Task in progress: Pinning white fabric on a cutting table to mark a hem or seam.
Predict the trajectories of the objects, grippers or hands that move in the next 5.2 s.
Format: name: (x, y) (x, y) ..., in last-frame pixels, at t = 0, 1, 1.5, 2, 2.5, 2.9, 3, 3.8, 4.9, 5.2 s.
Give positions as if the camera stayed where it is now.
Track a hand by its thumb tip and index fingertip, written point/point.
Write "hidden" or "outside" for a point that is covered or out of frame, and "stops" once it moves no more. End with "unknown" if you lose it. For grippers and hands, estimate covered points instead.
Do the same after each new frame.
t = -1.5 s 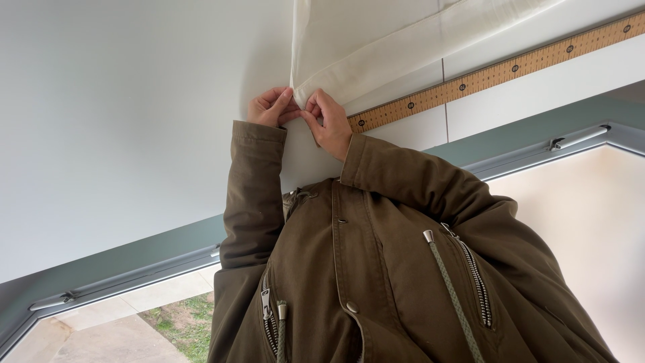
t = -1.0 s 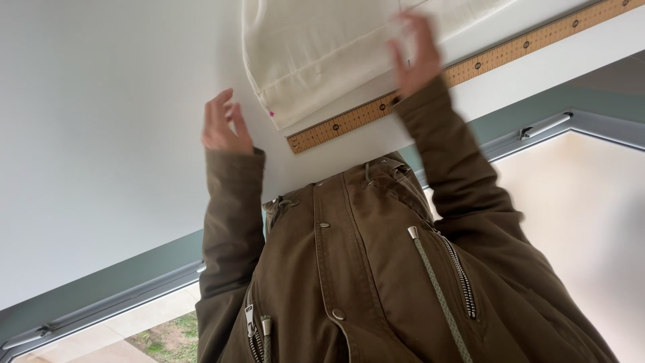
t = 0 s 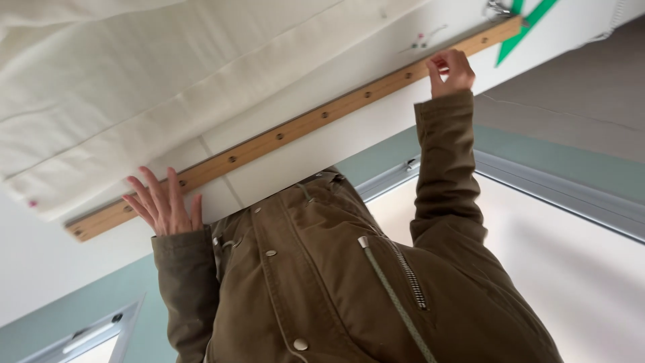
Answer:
white fabric: (151, 81) (151, 81) (151, 81) (151, 81) (151, 81) (151, 81) (151, 81) (72, 61) outside outside
left hand: (197, 193)/(168, 170) (214, 185)/(183, 159) (182, 190)/(136, 153) (197, 176)/(154, 134) (197, 168)/(156, 125) (197, 162)/(159, 122) (195, 157)/(162, 123) (179, 161)/(134, 124) (251, 73)/(243, 52) (260, 61)/(254, 46)
right hand: (429, 57)/(435, 56) (445, 31)/(452, 31) (363, 61)/(363, 56) (178, 132)/(182, 132) (188, 136)/(195, 133) (182, 129)/(189, 127) (183, 130)/(191, 127) (242, 83)/(254, 32) (410, 50)/(413, 47) (362, 69)/(368, 62)

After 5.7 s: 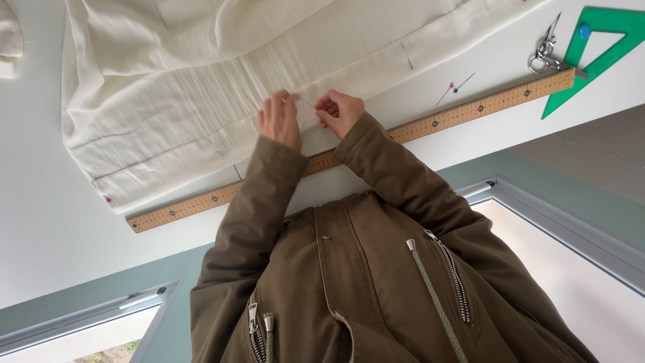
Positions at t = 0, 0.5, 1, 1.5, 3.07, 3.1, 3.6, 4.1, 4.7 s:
teal-headed pin: (310, 104) (323, 110) (315, 111) stops
left hand: (293, 112)/(294, 99) (307, 124)/(305, 105) (306, 126)/(306, 108) (301, 128)/(304, 109) (237, 189)/(195, 192) (255, 182)/(210, 179) (360, 157)/(339, 122) (388, 163)/(377, 127) (415, 99)/(401, 66)
right hand: (318, 112)/(319, 107) (324, 113)/(327, 110) (315, 109)/(322, 105) (315, 114)/(323, 111) (483, 77)/(489, 73) (468, 78)/(474, 74) (553, 193)/(555, 184) (605, 231)/(584, 230) (400, 67)/(408, 59)

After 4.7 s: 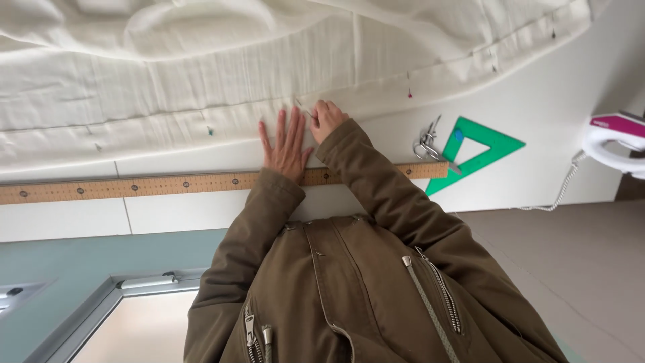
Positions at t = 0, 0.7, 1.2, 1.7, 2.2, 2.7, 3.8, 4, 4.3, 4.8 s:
grey-headed pin: (307, 111) (329, 88) (322, 99) (324, 93) (420, 71) (422, 76) hidden hidden (308, 115) (308, 120)
left hand: (313, 147)/(301, 114) (244, 140)/(213, 105) (221, 130)/(188, 106) (221, 130)/(186, 108) (314, 143)/(291, 106) (286, 134)/(266, 102) (303, 130)/(298, 98) stops
right hand: (311, 117)/(317, 112) (339, 91)/(336, 82) (330, 103)/(335, 96) (333, 96)/(341, 90) (421, 72)/(423, 72) (445, 66)/(440, 67) (311, 129)/(318, 125) (309, 128)/(318, 122) (310, 121)/(314, 117) (308, 120)/(316, 114)

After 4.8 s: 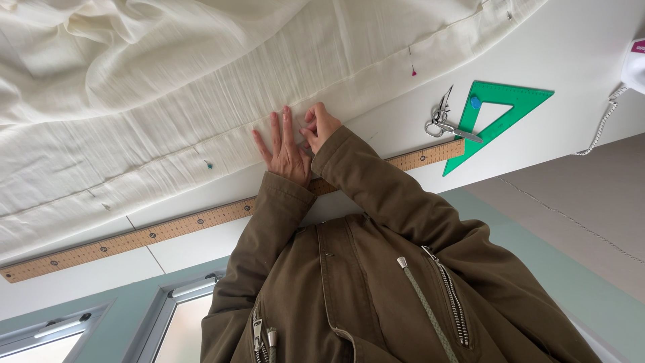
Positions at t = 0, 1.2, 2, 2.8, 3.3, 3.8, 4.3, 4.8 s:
white fabric: (232, 81) (232, 81) (232, 81) (232, 81) (232, 81) (232, 81) (232, 81) (256, 70)
grey-headed pin: (301, 130) hidden (315, 130) stops
dark-headed pin: hidden (362, 150) (349, 160) (374, 102) (359, 105) (358, 103) (356, 99) (378, 84)
left hand: (299, 147)/(285, 116) (322, 151)/(297, 118) (352, 182)/(350, 158) (351, 121)/(359, 99) (349, 121)/(354, 104) (346, 121)/(354, 105) (338, 129)/(352, 104) (289, 149)/(260, 121)
right hand: (302, 129)/(309, 121) (374, 150)/(371, 144) (351, 169)/(353, 160) (371, 103)/(382, 105) (361, 107)/(368, 106) (359, 103)/(368, 102) (356, 103)/(365, 103) (416, 70)/(443, 26)

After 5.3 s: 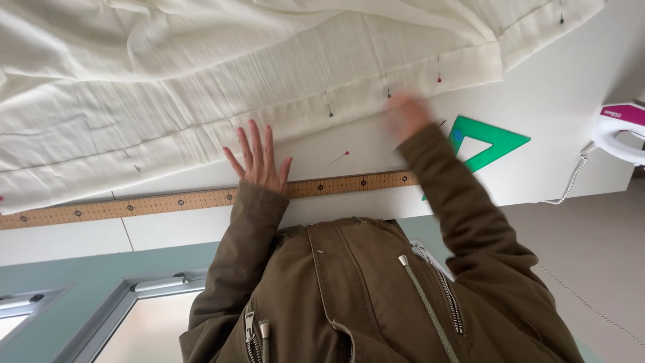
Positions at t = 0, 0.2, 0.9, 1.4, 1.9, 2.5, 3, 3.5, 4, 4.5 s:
pink-headed pin: (345, 154) (342, 153) (334, 146) (213, 162) (81, 180) (91, 183) (91, 184) (88, 184) (79, 181) (81, 177)
left hand: (291, 156)/(266, 124) (272, 166)/(240, 136) (231, 190)/(188, 179) (81, 195)/(41, 180) (78, 202)/(40, 170) (76, 202)/(49, 170) (76, 200)/(49, 168) (76, 202)/(48, 168) (64, 195)/(41, 165) (61, 196)/(46, 166)
right hand: (393, 114)/(394, 96) (339, 165)/(332, 157) (344, 150)/(343, 147) (241, 170)/(243, 168) (79, 182)/(79, 180) (88, 185)/(95, 185) (87, 182)/(96, 183) (83, 183)/(91, 183) (74, 182)/(80, 181) (77, 177)/(83, 175)

